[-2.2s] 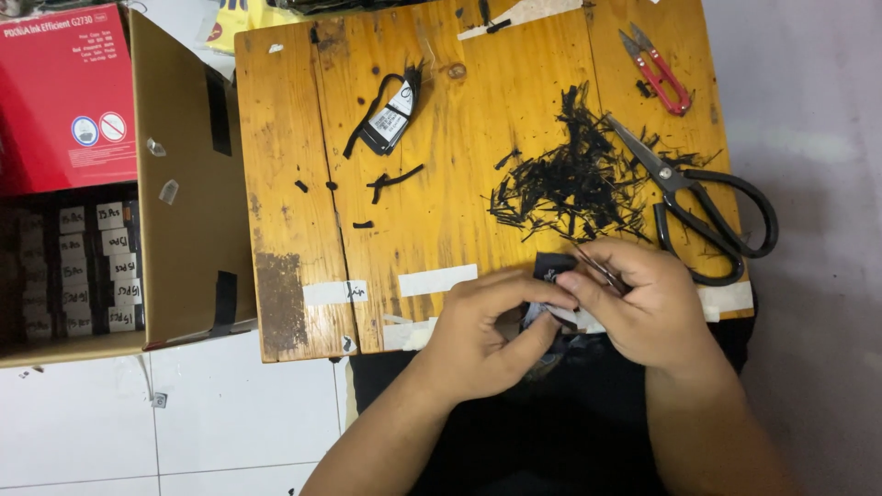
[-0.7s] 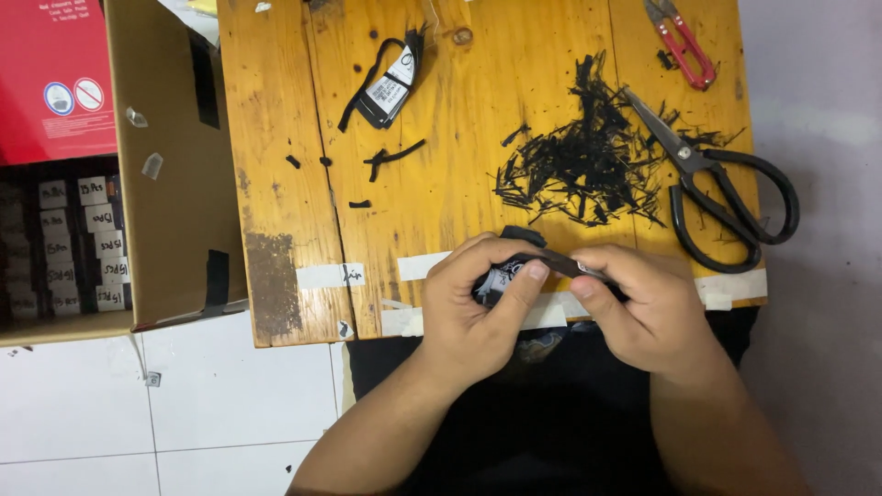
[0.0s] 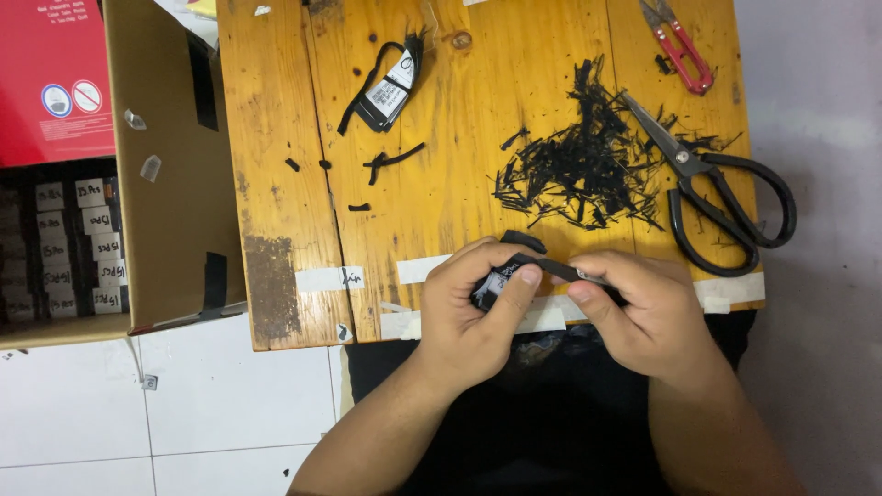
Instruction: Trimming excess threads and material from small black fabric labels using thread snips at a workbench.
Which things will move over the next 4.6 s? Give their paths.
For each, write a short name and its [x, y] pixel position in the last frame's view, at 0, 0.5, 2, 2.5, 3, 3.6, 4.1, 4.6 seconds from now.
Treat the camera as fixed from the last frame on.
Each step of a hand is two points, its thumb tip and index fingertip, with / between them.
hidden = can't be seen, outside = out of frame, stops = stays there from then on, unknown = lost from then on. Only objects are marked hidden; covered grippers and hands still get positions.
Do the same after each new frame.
bundle of black fabric labels: [506, 271] [506, 270] [514, 274] [522, 275] stops
left hand: [536, 259]/[547, 263] [527, 258]/[548, 267] [533, 264]/[554, 280] [538, 268]/[558, 289] stops

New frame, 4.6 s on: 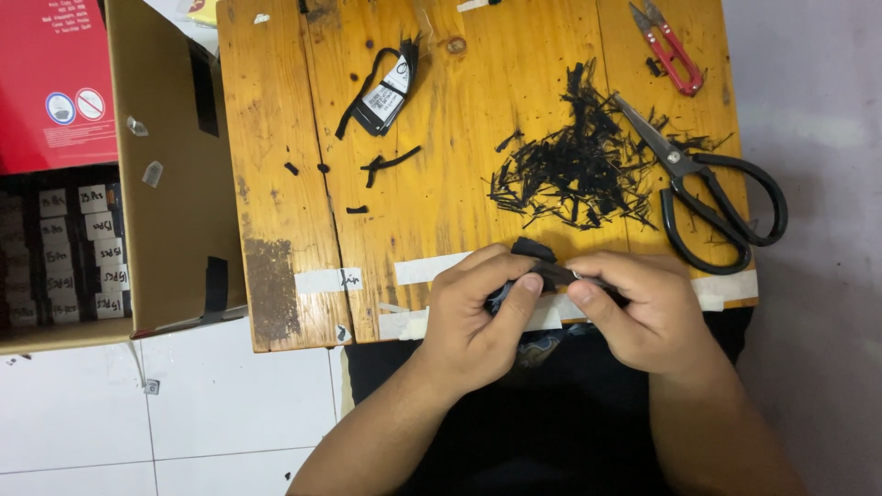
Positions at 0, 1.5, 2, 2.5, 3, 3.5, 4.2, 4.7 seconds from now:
bundle of black fabric labels: [518, 274] [518, 272] [533, 274] [536, 277] [537, 274] [502, 262] [494, 270] [496, 269]
dark metal thread snips: [577, 277] [621, 255] [616, 262] [616, 260] [609, 286] [592, 255] [574, 272] [574, 271]
left hand: [534, 268]/[553, 286] [529, 273]/[557, 275] [553, 285]/[571, 284] [555, 287]/[574, 292] [535, 281]/[543, 252] [521, 258]/[533, 263] [525, 260]/[541, 264] [523, 258]/[543, 265]
right hand: [571, 275]/[556, 276] [599, 258]/[581, 249] [571, 267]/[575, 256] [570, 262]/[576, 252] [570, 282]/[573, 279] [601, 264]/[569, 259] [573, 273]/[558, 271] [576, 276]/[560, 272]

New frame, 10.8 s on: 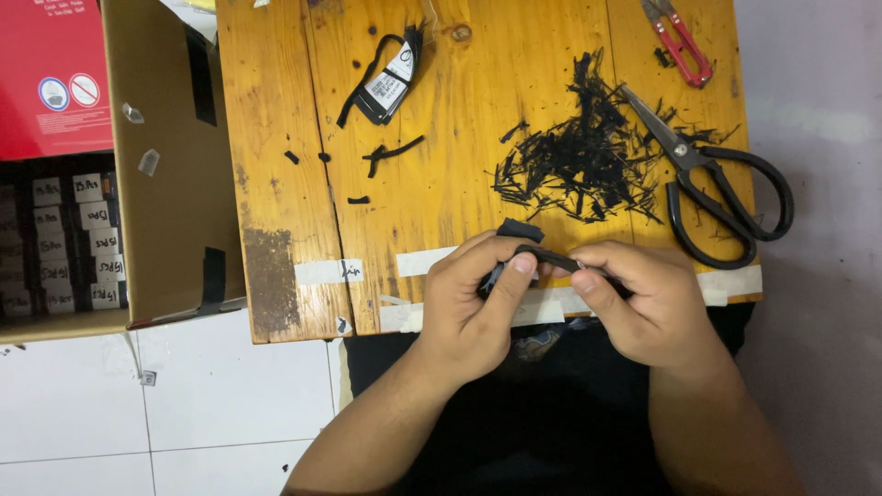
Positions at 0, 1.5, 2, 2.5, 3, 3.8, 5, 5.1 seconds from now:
bundle of black fabric labels: [507, 259] [511, 259] [519, 264] [522, 263] [512, 259] [537, 267] [536, 258] [537, 259]
dark metal thread snips: [580, 266] [579, 265] [580, 266] [584, 270] [601, 242] [616, 254] [623, 249] [627, 250]
left hand: [526, 250]/[550, 268] [531, 250]/[554, 271] [541, 255]/[560, 277] [543, 257]/[561, 279] [523, 254]/[551, 254] [567, 282]/[564, 301] [542, 271]/[532, 226] [544, 273]/[535, 230]
right hand: [576, 267]/[565, 273] [578, 264]/[561, 269] [576, 266]/[562, 273] [573, 261]/[562, 272] [602, 244]/[578, 244] [569, 249]/[571, 239] [578, 261]/[583, 239] [577, 259]/[585, 241]

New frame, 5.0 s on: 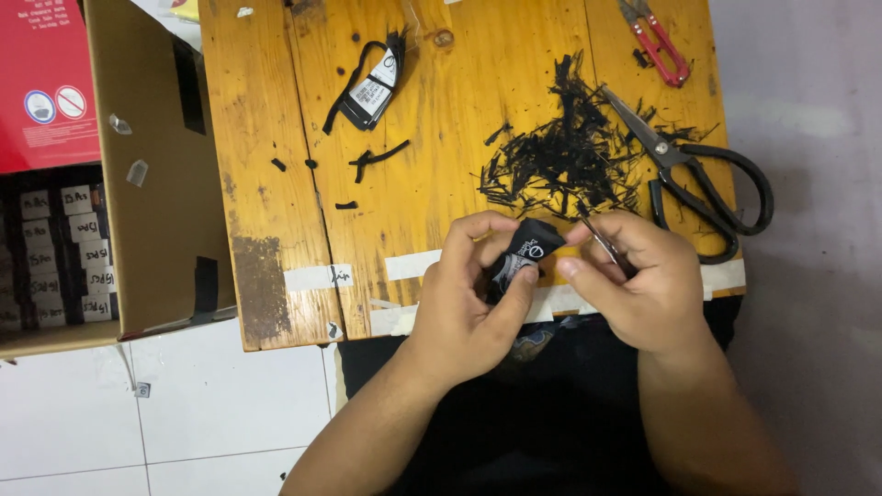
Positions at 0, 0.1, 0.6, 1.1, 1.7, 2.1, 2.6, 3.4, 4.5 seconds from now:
bundle of black fabric labels: [520, 258] [521, 258] [518, 259] [490, 257] stops
dark metal thread snips: [606, 247] [610, 247] [612, 263] [588, 258] [560, 257] stops
left hand: [526, 270]/[514, 226] [529, 272]/[518, 230] [527, 270]/[521, 246] [507, 247]/[518, 250] [513, 247]/[519, 246] [518, 250]/[524, 245] stops
right hand: [563, 260]/[567, 238] [562, 258]/[569, 240] [557, 259]/[562, 250] [555, 264]/[554, 254] [559, 262]/[549, 263] [555, 267]/[548, 264] [553, 269]/[548, 263] [549, 268]/[547, 264] [555, 263]/[543, 271]

